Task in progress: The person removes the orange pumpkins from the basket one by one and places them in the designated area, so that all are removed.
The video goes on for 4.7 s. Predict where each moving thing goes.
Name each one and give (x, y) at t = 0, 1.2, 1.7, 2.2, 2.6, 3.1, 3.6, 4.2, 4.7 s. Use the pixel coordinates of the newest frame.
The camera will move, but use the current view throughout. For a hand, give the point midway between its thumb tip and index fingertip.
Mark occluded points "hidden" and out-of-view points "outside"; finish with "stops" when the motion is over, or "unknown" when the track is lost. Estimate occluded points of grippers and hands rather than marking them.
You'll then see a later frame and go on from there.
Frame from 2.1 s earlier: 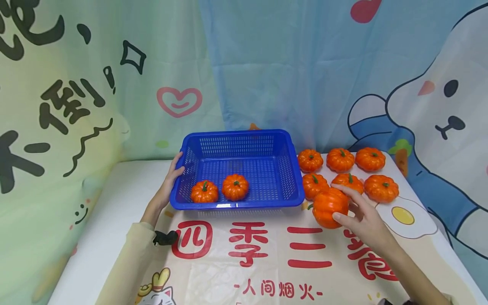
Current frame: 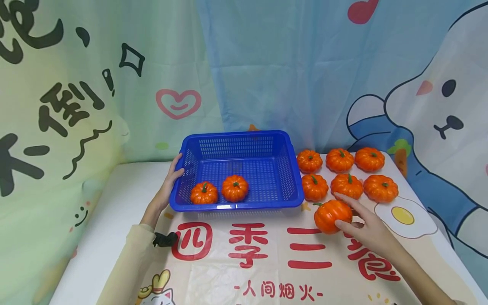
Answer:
small orange pumpkin: (332, 216) (330, 216) (326, 218) (324, 219) (322, 219) stops
right hand: (338, 205) (335, 208) (328, 210) (327, 215) (327, 215) (327, 216) (325, 214) (331, 213) (312, 227)

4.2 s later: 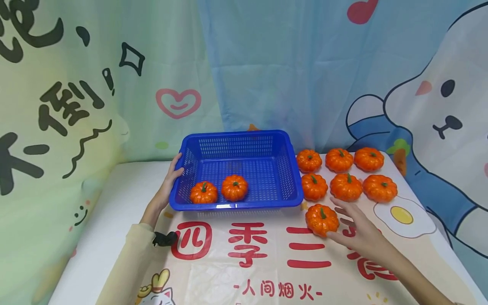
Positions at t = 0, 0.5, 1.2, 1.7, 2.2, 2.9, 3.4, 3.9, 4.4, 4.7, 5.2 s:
small orange pumpkin: (235, 188) (235, 188) (235, 188) (234, 188) (231, 188) (231, 187) (240, 179) (280, 191) (333, 212) (349, 219) (367, 218)
right hand: (330, 213) (311, 227) (264, 198) (241, 183) (238, 183) (236, 183) (245, 176) (283, 187) (337, 204) (353, 213) (367, 213)

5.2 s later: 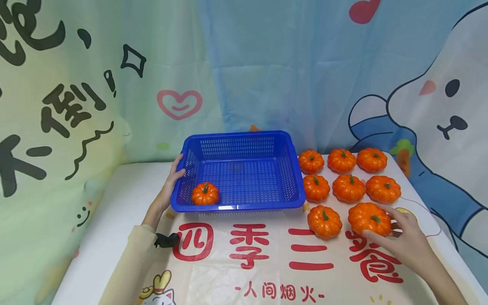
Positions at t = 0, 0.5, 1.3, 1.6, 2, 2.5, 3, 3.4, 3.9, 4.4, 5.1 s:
small orange pumpkin: (370, 220) (362, 220) (359, 219) stops
right hand: (370, 215) (366, 214) (363, 214) (362, 214) (364, 210) (365, 208) (351, 214) (339, 217) (296, 223) (272, 224) (220, 189)

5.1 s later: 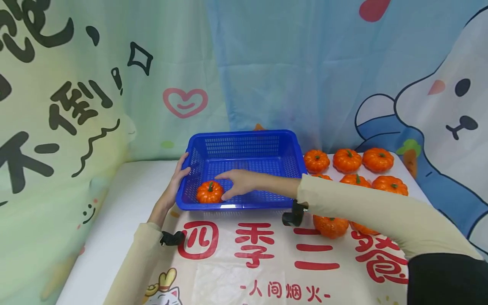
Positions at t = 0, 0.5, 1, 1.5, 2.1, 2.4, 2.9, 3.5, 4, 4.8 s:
small orange pumpkin: (210, 193) (209, 192) (209, 192) (208, 193) (211, 191) (229, 186) (271, 196) (347, 196) (410, 214) hidden
right hand: (226, 188) (216, 189) (215, 190) (214, 190) (216, 187) (234, 181) (280, 189) (355, 192) (420, 207) unknown

